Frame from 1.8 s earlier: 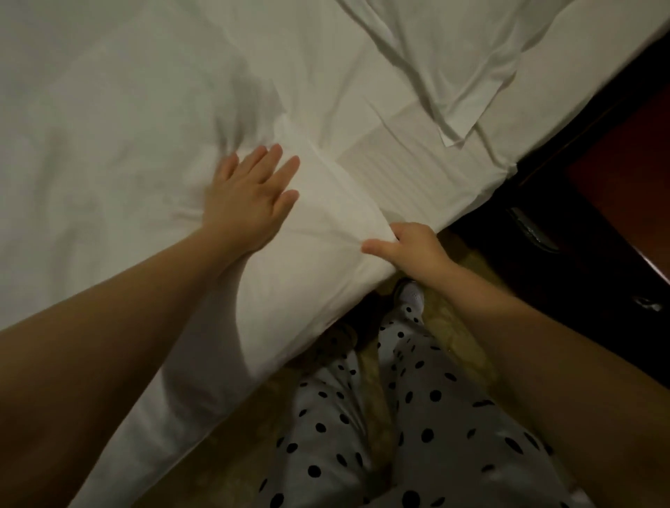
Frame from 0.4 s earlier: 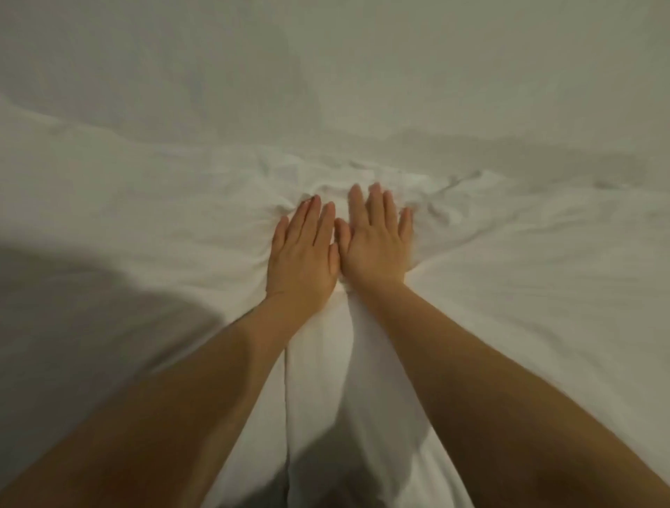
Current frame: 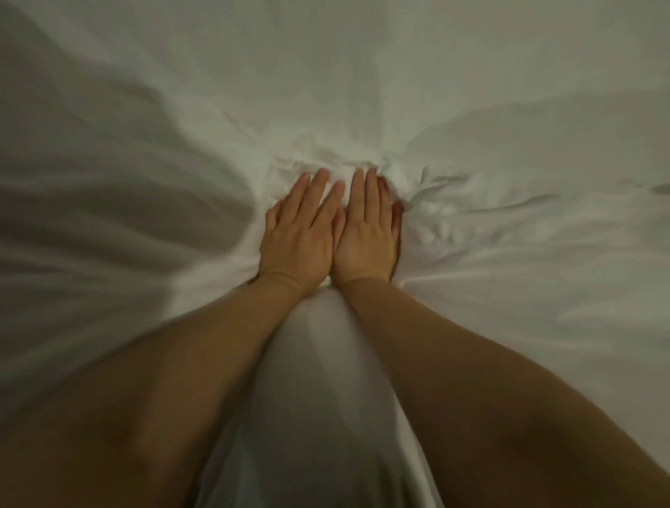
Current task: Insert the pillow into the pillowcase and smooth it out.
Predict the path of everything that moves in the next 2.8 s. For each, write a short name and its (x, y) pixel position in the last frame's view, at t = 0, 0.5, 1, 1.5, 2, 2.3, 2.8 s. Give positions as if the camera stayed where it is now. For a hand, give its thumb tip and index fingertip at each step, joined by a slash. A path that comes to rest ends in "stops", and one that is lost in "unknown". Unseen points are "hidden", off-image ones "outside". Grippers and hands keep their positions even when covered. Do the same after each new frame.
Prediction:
white duvet: (325, 356) (317, 371) (306, 494) (296, 360) (293, 422) (301, 502) outside
left hand: (334, 214)/(332, 184) (331, 215)/(332, 177) (288, 504)/(286, 441) (306, 377)/(308, 342) (302, 443)/(291, 412) outside outside
right hand: (345, 204)/(364, 169) (343, 209)/(362, 170) (294, 506)/(321, 450) (314, 367)/(331, 336) (312, 422)/(323, 389) outside/(296, 498) outside

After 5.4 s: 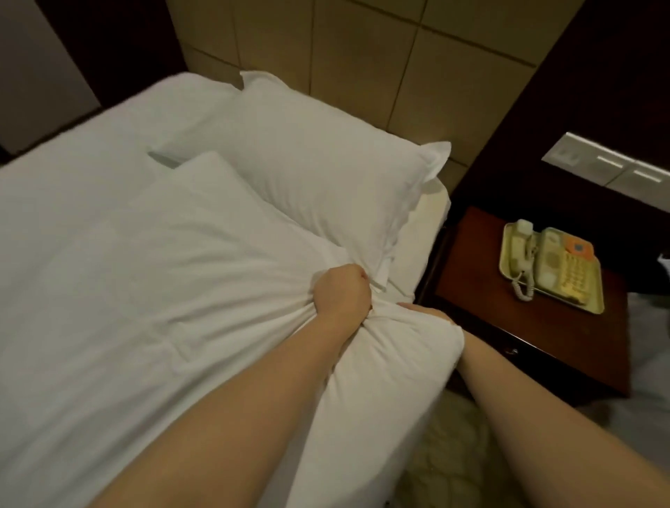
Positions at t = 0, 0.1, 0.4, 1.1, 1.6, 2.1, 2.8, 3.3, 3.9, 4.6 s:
white duvet: (136, 335) (148, 337) (181, 333) (219, 336) (177, 381) outside outside outside outside outside
left hand: (353, 279)/(364, 284) (347, 278)/(356, 283) (350, 280)/(357, 283) (353, 287)/(353, 286) (316, 295)/(316, 285) outside unknown

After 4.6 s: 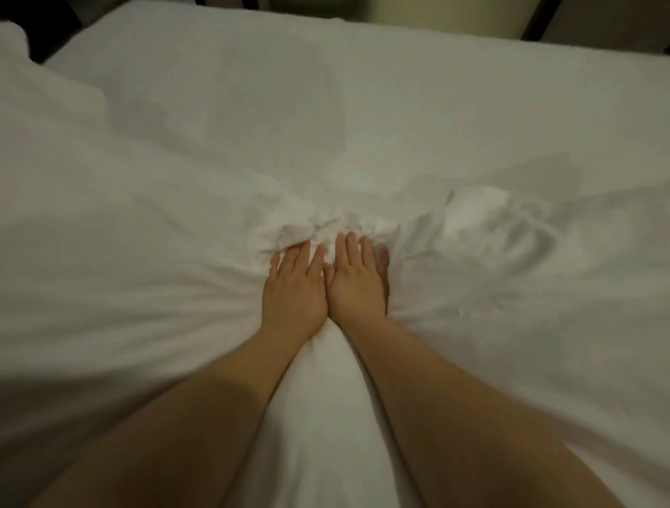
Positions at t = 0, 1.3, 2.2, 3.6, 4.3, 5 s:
white duvet: (325, 388) (275, 492) outside hidden hidden outside
left hand: (320, 274)/(315, 260) outside outside unknown
right hand: (332, 259)/(346, 238) outside outside outside outside outside

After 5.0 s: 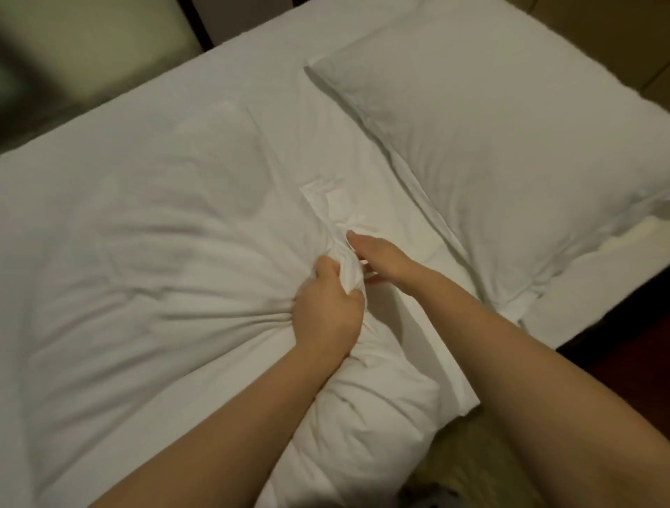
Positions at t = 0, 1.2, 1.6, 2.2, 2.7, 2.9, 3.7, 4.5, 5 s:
white duvet: (199, 314) (198, 385) (176, 418) (330, 313) (337, 314) (320, 329) (258, 294) stops
right hand: (343, 232)/(336, 247) (279, 234)/(282, 283) (372, 182)/(371, 271) (404, 219)/(406, 241) (400, 228)/(418, 218) (365, 252)/(392, 233) (383, 276)/(408, 258) (411, 434)/(442, 394) outside

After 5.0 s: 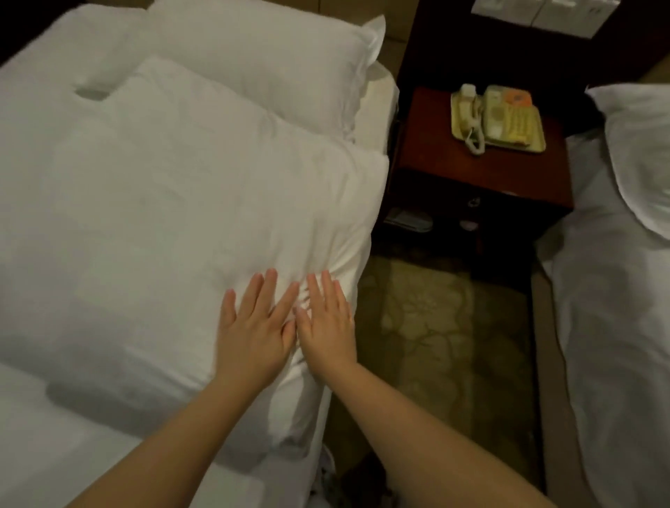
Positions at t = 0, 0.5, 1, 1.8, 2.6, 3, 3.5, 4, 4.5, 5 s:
white duvet: (183, 230) (186, 228) (184, 241) (156, 244) (156, 244) (150, 268) (160, 280) (161, 276) (160, 275) (202, 53)
left hand: (290, 317)/(286, 287) (288, 302)/(290, 265) (289, 283)/(288, 252) (265, 280)/(268, 250) (4, 294)/outside (7, 297)/(42, 292) (29, 281)/(71, 298) (11, 303)/(57, 309) outside/(28, 346) (91, 205)/(76, 213)
right hand: (298, 301)/(313, 267) (274, 402)/(301, 373) (244, 477)/(274, 425) (268, 343)/(275, 318) (7, 251)/(4, 247) (26, 272)/(65, 268) (32, 275)/(61, 269) (27, 275)/(63, 273) (29, 268)/(65, 266) (118, 164)/(112, 144)

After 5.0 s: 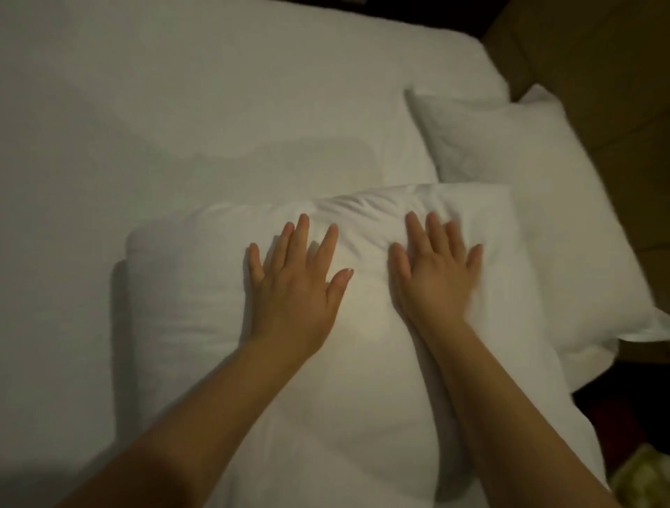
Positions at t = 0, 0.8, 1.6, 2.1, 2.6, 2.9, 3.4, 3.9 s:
white pillow: (555, 209) (555, 209) (635, 278) outside hidden hidden hidden hidden
left hand: (349, 268)/(325, 234) (591, 238)/(578, 206) (632, 204)/(635, 209) unknown
right hand: (399, 243)/(412, 214) (605, 225)/(620, 204) outside unknown

